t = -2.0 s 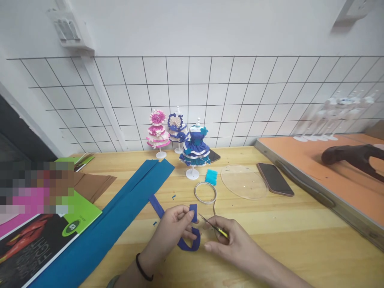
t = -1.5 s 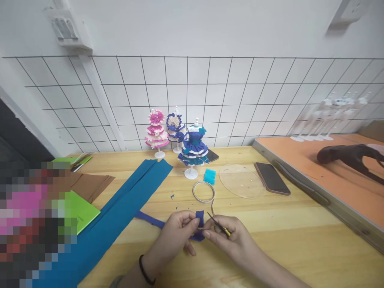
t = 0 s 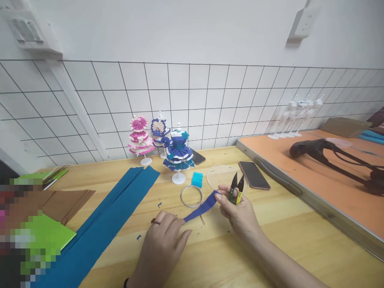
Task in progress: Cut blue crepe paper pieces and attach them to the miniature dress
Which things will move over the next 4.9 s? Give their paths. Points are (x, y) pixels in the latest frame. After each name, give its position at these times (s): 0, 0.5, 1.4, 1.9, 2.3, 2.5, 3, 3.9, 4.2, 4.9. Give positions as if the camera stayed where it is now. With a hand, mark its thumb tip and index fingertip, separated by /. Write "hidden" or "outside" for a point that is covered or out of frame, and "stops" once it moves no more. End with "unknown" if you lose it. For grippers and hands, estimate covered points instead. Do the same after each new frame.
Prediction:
long blue crepe paper strip: (195, 214) (195, 224) (191, 250) (192, 253) (186, 267) (186, 267) (184, 262) stops
black and yellow thread snips: (236, 191) (239, 191) (224, 199) (212, 206) (206, 212) (206, 212) (200, 220) stops
left hand: (185, 229)/(187, 231) (189, 234)/(194, 232) (196, 242)/(194, 226) (192, 266)/(191, 260) (195, 239)/(197, 224) (193, 237)/(194, 221) (188, 227)/(184, 214) (187, 226)/(179, 221) (188, 225)/(179, 221) (189, 229)/(190, 225)
right hand: (219, 195)/(221, 189) (221, 199)/(222, 192) (209, 207)/(209, 200) (198, 220)/(199, 212) (191, 230)/(193, 221) (192, 226)/(193, 217) (185, 237)/(188, 224) (185, 234)/(188, 223) (185, 235)/(188, 223) (186, 233)/(189, 220)

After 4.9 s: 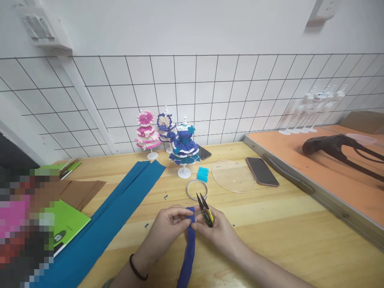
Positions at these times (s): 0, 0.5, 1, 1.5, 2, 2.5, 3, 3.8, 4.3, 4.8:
long blue crepe paper strip: (190, 250) (186, 247) (190, 250) (190, 252) (188, 251) (192, 259) (192, 258) (183, 253) (187, 246) (189, 245)
black and yellow thread snips: (205, 211) (202, 222) (200, 229) (199, 230) (198, 225) (209, 205) (210, 204) (203, 215) (205, 214) (207, 212)
small blue crepe paper pieces: hidden hidden hidden hidden hidden (194, 216) (196, 217) (189, 236) (190, 227) (192, 224)
left hand: (194, 220)/(195, 216) (189, 225)/(190, 210) (192, 230)/(195, 214) (190, 233)/(195, 215) (189, 230)/(192, 211) (194, 233)/(197, 214) (194, 230)/(196, 211) (188, 213)/(185, 192) (192, 215)/(181, 191) (191, 212)/(183, 195)
right hand: (191, 223)/(194, 212) (206, 220)/(212, 237) (202, 226)/(206, 241) (201, 226)/(209, 241) (204, 224)/(212, 239) (196, 219)/(198, 202) (196, 216)/(198, 201) (190, 236)/(187, 213) (189, 232)/(191, 203) (192, 223)/(195, 200)

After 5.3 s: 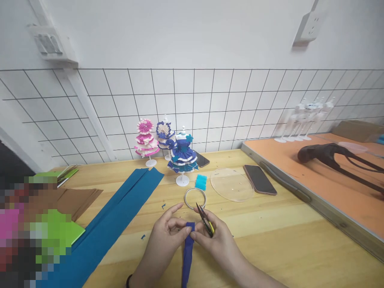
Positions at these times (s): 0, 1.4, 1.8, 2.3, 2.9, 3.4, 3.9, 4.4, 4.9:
long blue crepe paper strip: (188, 255) (194, 257) (188, 254) (189, 256) (193, 260) (188, 263) (197, 272) (191, 272) (190, 270)
black and yellow thread snips: (206, 220) (208, 214) (203, 209) (202, 236) (199, 238) (200, 235) (210, 211) (210, 212) (207, 216)
small blue crepe paper pieces: (190, 232) (194, 229) (188, 222) (189, 222) (192, 225) (186, 219) (199, 234) (197, 233) (195, 236)
left hand: (191, 226)/(183, 204) (194, 231)/(186, 224) (192, 231)/(193, 227) (190, 240)/(192, 225) (194, 245)/(196, 229) (188, 238)/(189, 220) (196, 257)/(203, 238) (201, 242)/(192, 231) (199, 238)/(193, 229)
right hand: (191, 232)/(193, 211) (195, 224)/(195, 211) (203, 213)/(196, 220) (203, 228)/(203, 252) (200, 232)/(203, 255) (204, 232)/(208, 251) (199, 220)/(201, 216) (198, 221)/(200, 218) (196, 225)/(198, 223)

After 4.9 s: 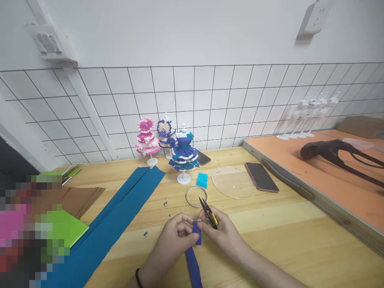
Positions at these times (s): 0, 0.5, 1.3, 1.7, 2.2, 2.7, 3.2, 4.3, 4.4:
long blue crepe paper strip: (193, 266) (194, 271) (197, 263) (199, 264) (200, 263) (204, 267) (205, 266) (196, 265) (196, 265)
black and yellow thread snips: (209, 214) (201, 228) (209, 224) (211, 222) (211, 221) (209, 215) (215, 215) (208, 221) (208, 221)
small blue crepe paper pieces: (197, 233) (178, 214) (192, 227) (195, 232) (194, 232) (193, 232) (192, 232) hidden hidden
left hand: (201, 235)/(194, 227) (182, 214)/(180, 216) (197, 233)/(199, 230) (200, 238)/(205, 237) (203, 238)/(207, 233) (197, 232)/(196, 232) (198, 231)/(194, 231) (202, 242)/(205, 240) (203, 242)/(206, 240)
right hand: (198, 222)/(200, 221) (196, 243)/(195, 239) (197, 234)/(201, 236) (199, 227)/(201, 230) (200, 226)/(201, 227) (200, 229)/(206, 225) (216, 238)/(214, 231) (205, 230)/(206, 232) (205, 230)/(205, 230)

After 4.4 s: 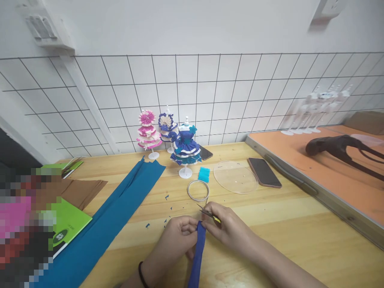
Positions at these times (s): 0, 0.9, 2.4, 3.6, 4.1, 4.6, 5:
long blue crepe paper strip: (197, 256) (198, 258) (187, 247) (191, 252) (190, 252) (185, 261) (185, 261)
black and yellow thread snips: (210, 214) (210, 215) (201, 223) (199, 236) (198, 236) (200, 229) (202, 216)
small blue crepe paper pieces: hidden hidden (184, 213) (192, 222) (191, 221) (179, 209) (192, 232)
left hand: (204, 234)/(207, 233) (204, 231)/(203, 236) (188, 213)/(188, 221) (197, 223)/(196, 228) (197, 222)/(195, 228) (182, 207)/(183, 209) (196, 231)/(196, 233)
right hand: (206, 223)/(207, 224) (205, 222)/(208, 225) (207, 220)/(213, 241) (202, 231)/(203, 247) (201, 232)/(204, 249) (202, 233)/(204, 234) (203, 222)/(200, 218)

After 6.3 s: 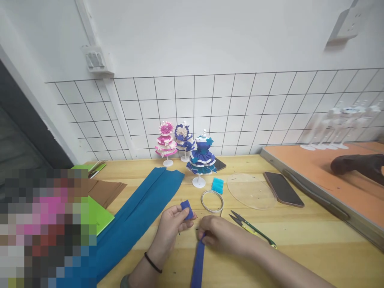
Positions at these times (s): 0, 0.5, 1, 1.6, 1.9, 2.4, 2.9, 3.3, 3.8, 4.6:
long blue crepe paper strip: (199, 262) (202, 248) (206, 246) (205, 246) (205, 246) (208, 245) (206, 248) (206, 250) (199, 247) (200, 253)
black and yellow thread snips: (249, 226) hidden hidden hidden hidden hidden hidden hidden (240, 218) hidden
small blue crepe paper pieces: (187, 210) (201, 222) (201, 221) hidden hidden hidden (210, 228) (207, 232) (198, 222) (202, 228)
left hand: (191, 208)/(192, 212) (208, 225)/(208, 229) (208, 225)/(211, 229) (208, 225)/(214, 225) (208, 226)/(214, 225) (212, 227)/(218, 223) (211, 229)/(216, 227) (210, 232)/(210, 237) (203, 223)/(201, 224) (205, 230)/(202, 230)
right hand: (209, 237)/(201, 243) (208, 221)/(201, 223) (207, 222)/(202, 214) (205, 220)/(203, 221) (205, 220)/(205, 221) (209, 218)/(210, 222) (213, 221)/(214, 227) (210, 222)/(209, 226) (260, 229)/(252, 235) unknown

